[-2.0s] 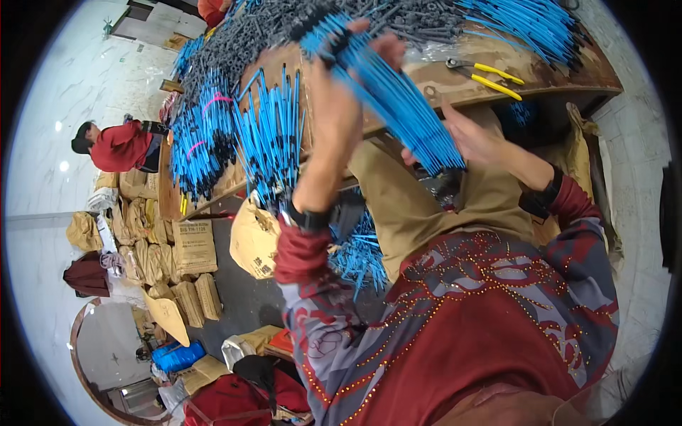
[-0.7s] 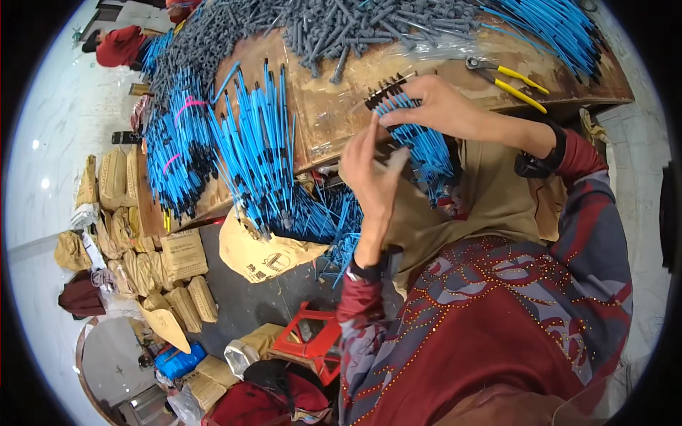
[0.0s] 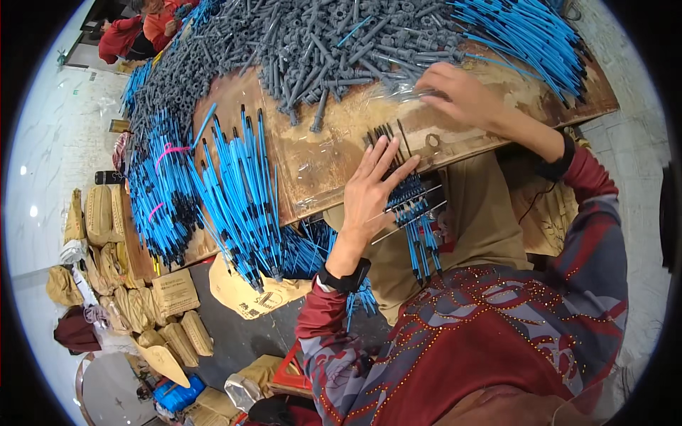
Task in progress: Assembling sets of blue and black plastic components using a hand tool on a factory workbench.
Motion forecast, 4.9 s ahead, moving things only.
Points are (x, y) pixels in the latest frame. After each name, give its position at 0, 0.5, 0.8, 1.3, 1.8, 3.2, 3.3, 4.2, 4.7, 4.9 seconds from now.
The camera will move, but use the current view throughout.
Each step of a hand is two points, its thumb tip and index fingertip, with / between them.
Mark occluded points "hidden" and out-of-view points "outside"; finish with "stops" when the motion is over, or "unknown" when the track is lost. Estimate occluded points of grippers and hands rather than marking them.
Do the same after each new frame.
bundle of blue ribs with black tips: (409, 200) (410, 201) (411, 200) (411, 202) (412, 198) (409, 205) (415, 200) (444, 208) stops
left hand: (418, 188)/(417, 157) (417, 190)/(415, 158) (416, 193)/(415, 159) (415, 194)/(415, 158) (413, 196)/(415, 149) (417, 189)/(416, 155) (427, 185)/(418, 152) (455, 229)/(454, 210) (363, 96)/(360, 91) (400, 51)/(396, 39)
right hand: (425, 96)/(419, 84) (420, 118)/(415, 110) (429, 128)/(412, 118) (428, 129)/(407, 118) (410, 128)/(400, 121) (390, 197)/(379, 168) (394, 189)/(387, 161) (435, 211)/(426, 198) (435, 201)/(425, 192) (438, 202)/(426, 193)

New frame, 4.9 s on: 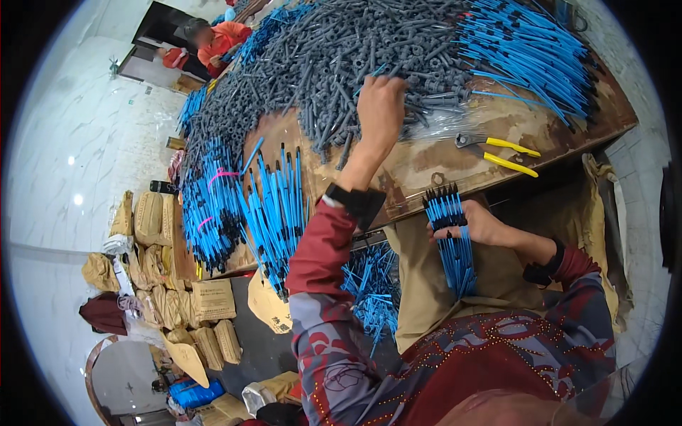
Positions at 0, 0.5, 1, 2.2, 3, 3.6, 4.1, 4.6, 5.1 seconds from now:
bundle of blue ribs with black tips: (452, 239) (451, 237) (443, 247) (441, 245) (437, 246) (435, 247) (436, 247) (438, 256) (441, 256)
gray plastic notched tube: hidden (387, 74) (373, 220) (401, 193) (395, 199) (393, 199) (393, 201) (398, 211) (402, 208)
left hand: (410, 96)/(405, 85) (401, 74)/(387, 60) (375, 219)/(365, 200) (395, 201)/(400, 185) (394, 211)/(391, 191) (401, 212)/(388, 191) (400, 213)/(389, 191) (404, 226)/(392, 202) (405, 225)/(400, 203)
right hand: (442, 236)/(433, 227) (441, 235)/(433, 227) (430, 248)/(424, 237) (425, 241)/(424, 234) (421, 241)/(419, 234) (418, 243)/(417, 238) (426, 229)/(424, 218) (432, 236)/(426, 227) (436, 235)/(426, 225)

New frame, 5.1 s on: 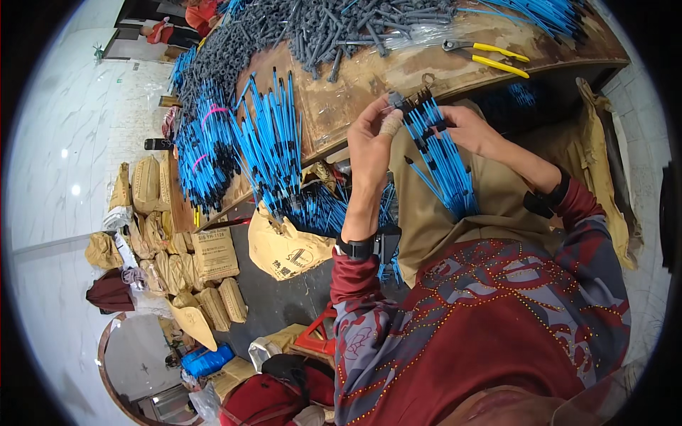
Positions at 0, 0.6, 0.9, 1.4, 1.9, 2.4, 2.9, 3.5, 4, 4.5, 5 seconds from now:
bundle of blue ribs with black tips: (439, 153) (431, 148) (432, 152) (419, 152) (417, 154) (425, 151) (420, 176) (420, 180) (427, 181) (426, 181) (416, 183)
gray plastic notched tube: (394, 101) (378, 91) (374, 96) (358, 104) (357, 116) (373, 105) (361, 132) (364, 143) (366, 138) (367, 142) (363, 143)
thin metal wire: hidden hidden hidden (376, 81) (380, 85) (386, 97) (392, 109) (388, 124) (393, 118) (394, 120) (397, 130)
left hand: (398, 115)/(392, 98) (374, 105)/(377, 83) (372, 113)/(377, 92) (358, 116)/(365, 95) (353, 127)/(360, 105) (372, 121)/(362, 103) (376, 144)/(371, 133) (384, 148)/(374, 143) (388, 143)/(377, 136) (383, 147)/(374, 138) (372, 152)/(382, 135)
right hand: (432, 134)/(421, 125) (425, 125)/(419, 126) (424, 131)/(436, 130) (407, 128)/(412, 136) (398, 129)/(407, 139) (414, 130)/(411, 132) (403, 154)/(405, 153) (407, 159)/(405, 161) (409, 156)/(407, 156) (410, 160)/(410, 159) (409, 176)/(403, 174)

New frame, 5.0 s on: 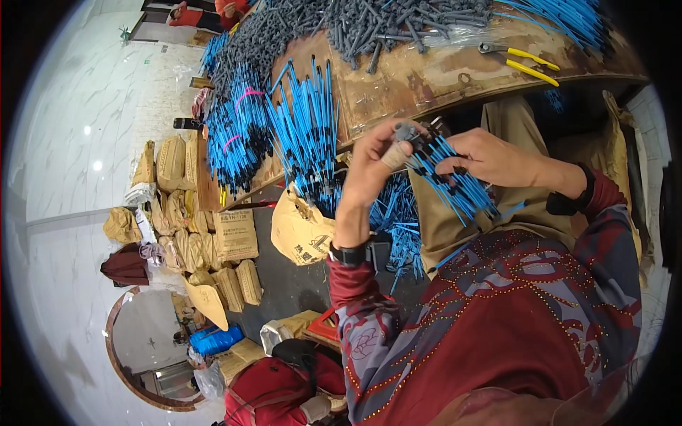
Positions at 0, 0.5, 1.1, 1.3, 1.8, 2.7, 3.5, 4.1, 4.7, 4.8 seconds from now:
bundle of blue ribs with black tips: (450, 176) (451, 173) (447, 179) (439, 186) (434, 204) (434, 195) (451, 166) (465, 212) (452, 221) (452, 218)
gray plastic notched tube: (404, 133) (410, 133) (396, 141) (395, 152) (383, 173) (392, 162) (416, 137) (438, 183) (447, 198) (444, 194)
yellow-handled pliers: (515, 59) (515, 59) (515, 59) (515, 59) (515, 59) (515, 59) (520, 62) (482, 133) (515, 197) (511, 197)
thin metal wire: (436, 124) (438, 122) (418, 127) hidden hidden (415, 156) (429, 129) hidden hidden hidden
left hand: (412, 142)/(421, 127) (418, 143)/(419, 120) (409, 148)/(417, 127) (404, 161)/(418, 134) (404, 173)/(401, 164) (423, 160)/(414, 154) (440, 135)/(434, 135) (464, 184)/(448, 182) (463, 200)/(452, 186) (463, 199)/(453, 185)
right hand: (443, 169)/(438, 167) (443, 164)/(441, 170) (445, 165)/(453, 162) (444, 178)/(442, 176) (430, 189)/(435, 183) (434, 179)/(436, 174) (515, 64)/(508, 53) (508, 136)/(457, 121) (531, 223)/(504, 198) (526, 225)/(500, 198)

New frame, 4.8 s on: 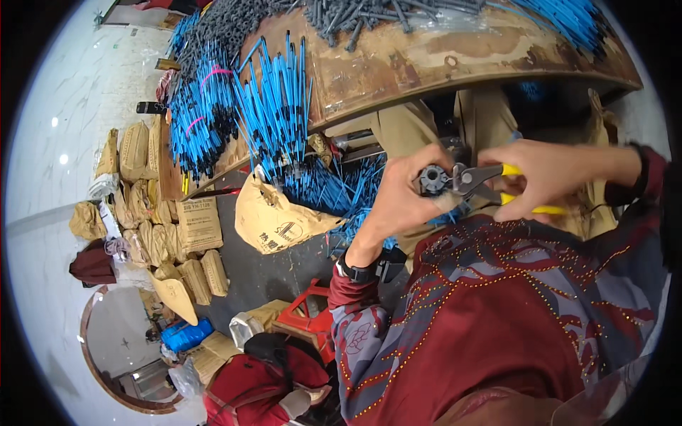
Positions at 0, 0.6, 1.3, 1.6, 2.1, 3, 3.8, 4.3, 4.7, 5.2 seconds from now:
bundle of blue ribs with black tips: (440, 204) (439, 175) (440, 168) (435, 166) (431, 179) (431, 176) (443, 174) (437, 175) (438, 182) (440, 181)
gray plastic notched tube: (432, 178) (426, 141) (416, 136) (404, 126) (406, 144) (405, 136) (411, 137) (408, 138) (410, 144) (417, 144)
yellow-handled pliers: (504, 184) (493, 150) (485, 136) (467, 110) (474, 145) (468, 128) (486, 148) stops
left hand: (452, 184)/(442, 169) (459, 157)/(458, 127) (454, 146)/(444, 112) (448, 141)/(432, 110) (444, 160)/(426, 142) (442, 145)/(426, 132) (448, 150)/(437, 131) (449, 154)/(438, 132) (452, 166)/(443, 135) (457, 167)/(448, 136)
right hand: (521, 213)/(492, 184) (509, 170)/(493, 140) (504, 152)/(496, 127) (485, 130)/(484, 107) (479, 156)/(492, 167) (470, 143)/(478, 149) (490, 154)/(472, 142) (486, 150)/(469, 140) (495, 151)/(470, 135) (500, 159)/(476, 139)

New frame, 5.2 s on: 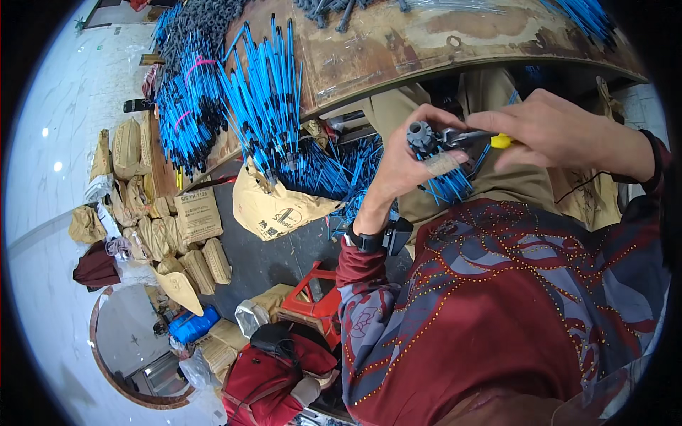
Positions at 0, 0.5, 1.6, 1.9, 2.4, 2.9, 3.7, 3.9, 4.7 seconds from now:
bundle of blue ribs with black tips: (444, 176) (441, 164) (440, 183) (439, 185) (432, 179) (429, 185) (435, 184) (431, 180) (445, 162)
gray plastic notched tube: (420, 135) (414, 122) (424, 135) (418, 134) (408, 136) (401, 148) (401, 145) (398, 143) (408, 112)
yellow-handled pliers: (490, 138) (486, 118) (501, 154) (491, 140) (472, 132) (473, 161) (477, 148) (465, 145) (475, 109)
left hand: (464, 161)/(454, 126) (461, 142)/(447, 108) (465, 155)/(461, 122) (455, 147)/(451, 117) (445, 140)/(435, 119) (450, 171)/(431, 146) (450, 164)/(430, 145) (445, 159)/(425, 146) (453, 109)/(437, 103)
right hand: (510, 153)/(483, 129) (506, 152)/(496, 124) (504, 174)/(491, 153) (512, 165)/(504, 147) (480, 156)/(481, 133) (483, 177)/(502, 189) (490, 165)/(527, 178) (483, 167)/(514, 159) (496, 130)/(493, 108)

